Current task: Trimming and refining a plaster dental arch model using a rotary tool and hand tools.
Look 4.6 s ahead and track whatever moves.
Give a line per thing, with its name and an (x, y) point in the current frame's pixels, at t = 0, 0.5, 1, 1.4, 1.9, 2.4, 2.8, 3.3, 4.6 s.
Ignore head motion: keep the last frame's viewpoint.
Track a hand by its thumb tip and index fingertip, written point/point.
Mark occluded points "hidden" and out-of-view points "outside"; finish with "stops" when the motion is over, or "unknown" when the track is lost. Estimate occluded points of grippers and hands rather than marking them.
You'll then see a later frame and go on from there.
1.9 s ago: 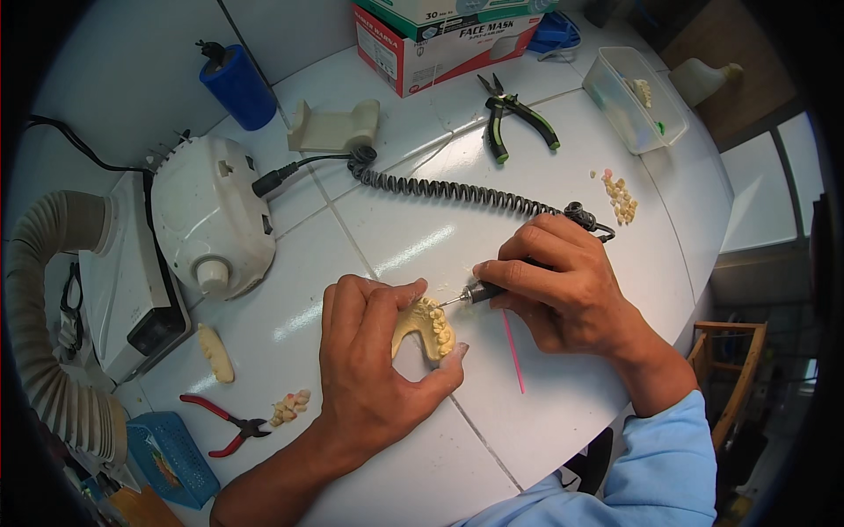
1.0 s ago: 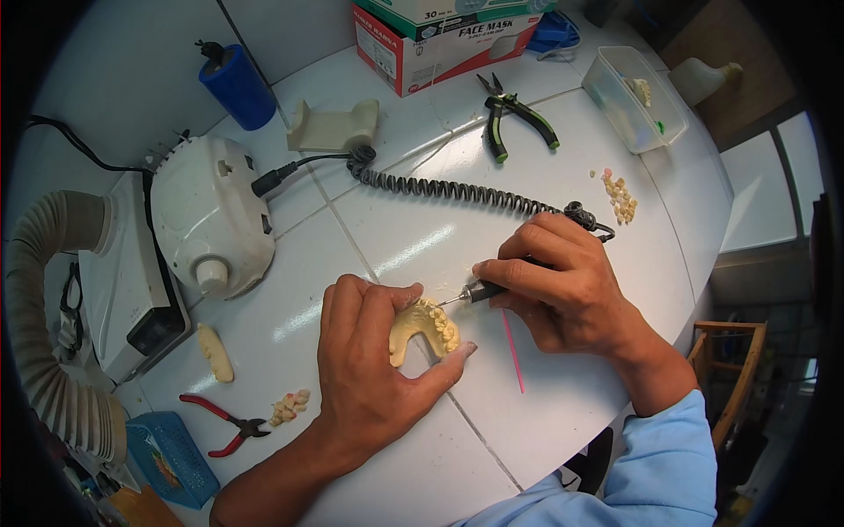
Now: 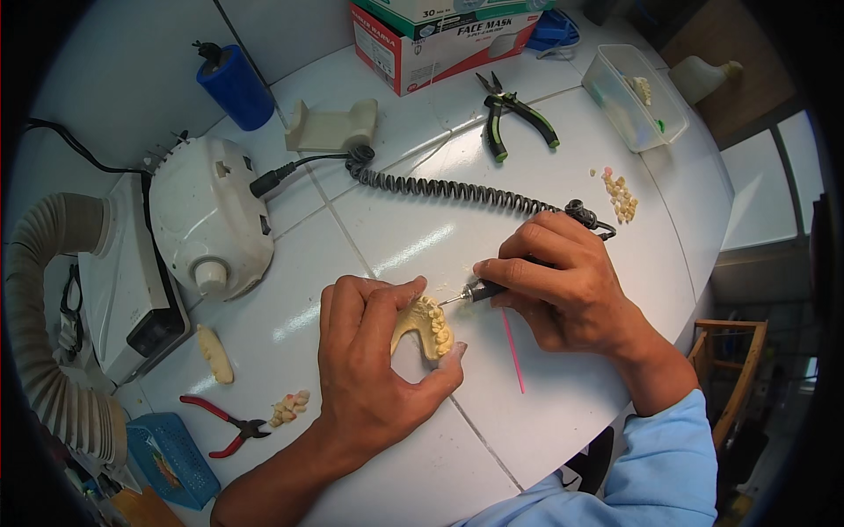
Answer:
yellow plaster dental arch model: (425, 321) (423, 322) (422, 321) (426, 322) (425, 322) (422, 321) (402, 301) (411, 314) (409, 319)
black rotary handpiece with coiled cord: (491, 286) (489, 287) (489, 287) (491, 287) (491, 286) (496, 270) (500, 240) (493, 236) (500, 235)
left hand: (440, 350)/(413, 289) (439, 349)/(410, 291) (446, 350)/(406, 296) (440, 350)/(415, 288) (448, 349)/(415, 290) (443, 351)/(416, 290) (424, 339)/(390, 261) (421, 343)/(400, 300) (436, 346)/(412, 286)
right hand: (501, 296)/(491, 275) (516, 299)/(485, 271) (516, 300)/(486, 270) (512, 301)/(485, 272) (516, 299)/(486, 271) (506, 285)/(496, 255) (506, 255)/(509, 232) (499, 251)/(501, 225) (504, 250)/(510, 230)

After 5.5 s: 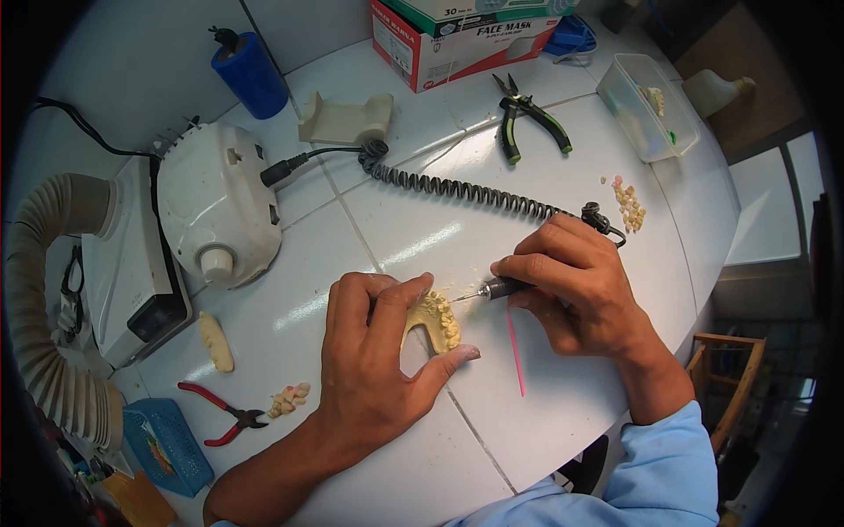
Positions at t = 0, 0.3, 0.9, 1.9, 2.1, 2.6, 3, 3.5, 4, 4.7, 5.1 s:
left hand: (459, 355)/(419, 281) (463, 357)/(415, 289) (463, 360)/(416, 290) (465, 359)/(417, 291) (464, 360)/(417, 289) (462, 361)/(422, 286) (455, 357)/(425, 286) (448, 356)/(432, 279) (448, 356)/(433, 277) (455, 356)/(426, 286) (466, 363)/(411, 304)

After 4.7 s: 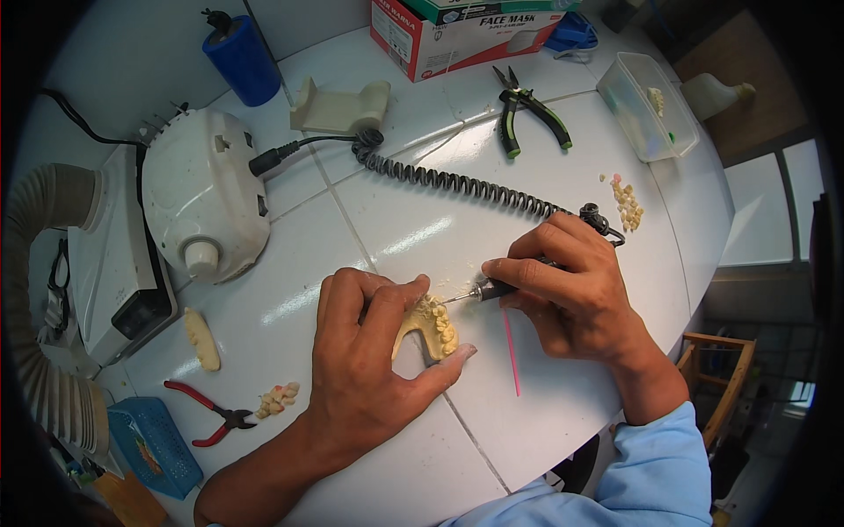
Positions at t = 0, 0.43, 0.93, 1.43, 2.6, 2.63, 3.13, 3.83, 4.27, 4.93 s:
black rotary handpiece with coiled cord: (498, 287) (494, 294) (491, 297) (493, 298) (481, 299) (484, 299) (488, 298) (489, 297) (494, 295) (495, 293)
left hand: (449, 354)/(420, 282) (460, 361)/(405, 301) (460, 363)/(402, 305) (463, 365)/(404, 305) (455, 363)/(396, 312) (455, 363)/(396, 311) (455, 363)/(397, 313) (451, 359)/(403, 303) (433, 355)/(412, 289) (428, 356)/(427, 274)

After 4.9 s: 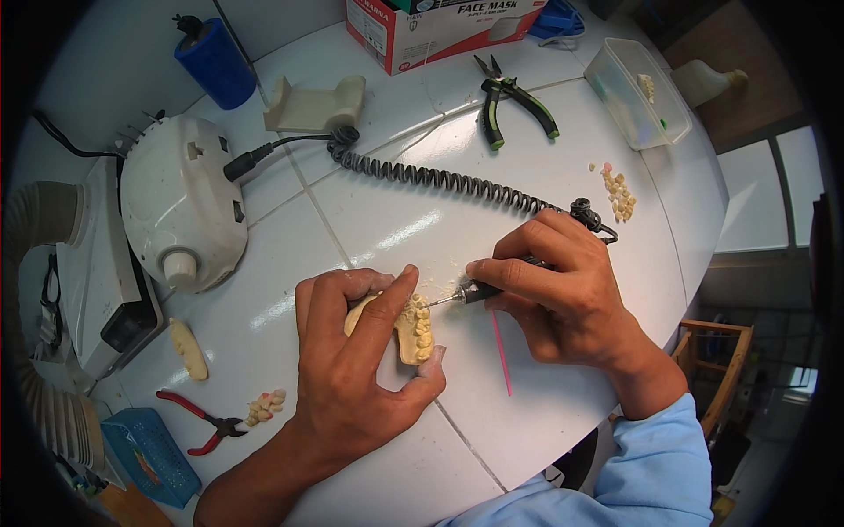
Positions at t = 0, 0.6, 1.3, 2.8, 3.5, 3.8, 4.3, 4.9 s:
left hand: (416, 357)/(411, 274) (422, 356)/(410, 277) (432, 359)/(404, 286) (434, 360)/(404, 287) (432, 359)/(402, 287) (434, 358)/(401, 285) (431, 359)/(407, 284) (422, 352)/(403, 274)

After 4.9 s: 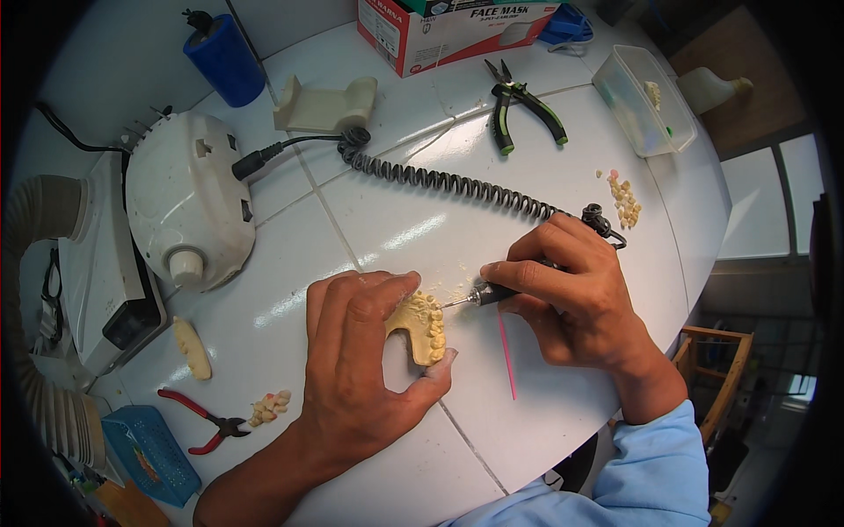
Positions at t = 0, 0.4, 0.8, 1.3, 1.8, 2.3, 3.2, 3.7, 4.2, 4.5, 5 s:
yellow plaster dental arch model: (418, 323) (419, 324) (421, 325) (414, 320) (404, 298) (399, 298) (377, 302) (386, 309) (393, 312) (406, 317) (428, 334)
black rotary handpiece with coiled cord: (497, 292) (497, 292) (497, 292) (507, 266) (502, 226) (491, 221) (493, 217) (493, 221) (495, 220) (539, 221) (522, 230)
left hand: (427, 355)/(411, 278) (435, 355)/(410, 285) (442, 361)/(414, 289) (439, 352)/(408, 280) (417, 336)/(390, 239) (412, 333)/(387, 244) (408, 338)/(370, 247) (416, 349)/(375, 273) (426, 357)/(387, 284) (432, 361)/(400, 288) (444, 366)/(431, 307)
right hand: (514, 305)/(498, 279) (518, 308)/(494, 276) (514, 306)/(497, 280) (517, 284)/(507, 251) (508, 240)/(509, 221) (496, 238)/(497, 214) (498, 234)/(499, 217) (500, 236)/(498, 217) (500, 235)/(501, 217) (511, 234)/(497, 225) (465, 310)/(499, 273)

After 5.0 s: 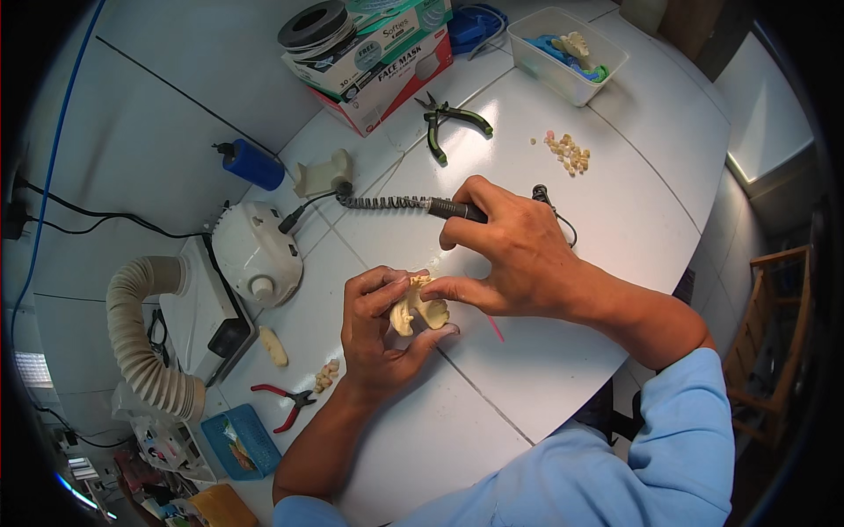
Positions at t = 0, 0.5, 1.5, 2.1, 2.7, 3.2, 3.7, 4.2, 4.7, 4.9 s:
yellow plaster dental arch model: (417, 300) (418, 299) (414, 294) (429, 294) (436, 297) stops
black rotary handpiece with coiled cord: (462, 211) (468, 194) (456, 226) (476, 239) (480, 259) stops
left hand: (450, 329)/(406, 279) (454, 332)/(405, 277) (442, 315)/(404, 270) (451, 321)/(408, 271) (462, 328)/(413, 277) (467, 329)/(414, 279) stops
right hand: (434, 277)/(458, 246) (439, 275)/(459, 234) (462, 244)/(445, 226) (480, 253)/(462, 224) (485, 270)/(464, 244) stops

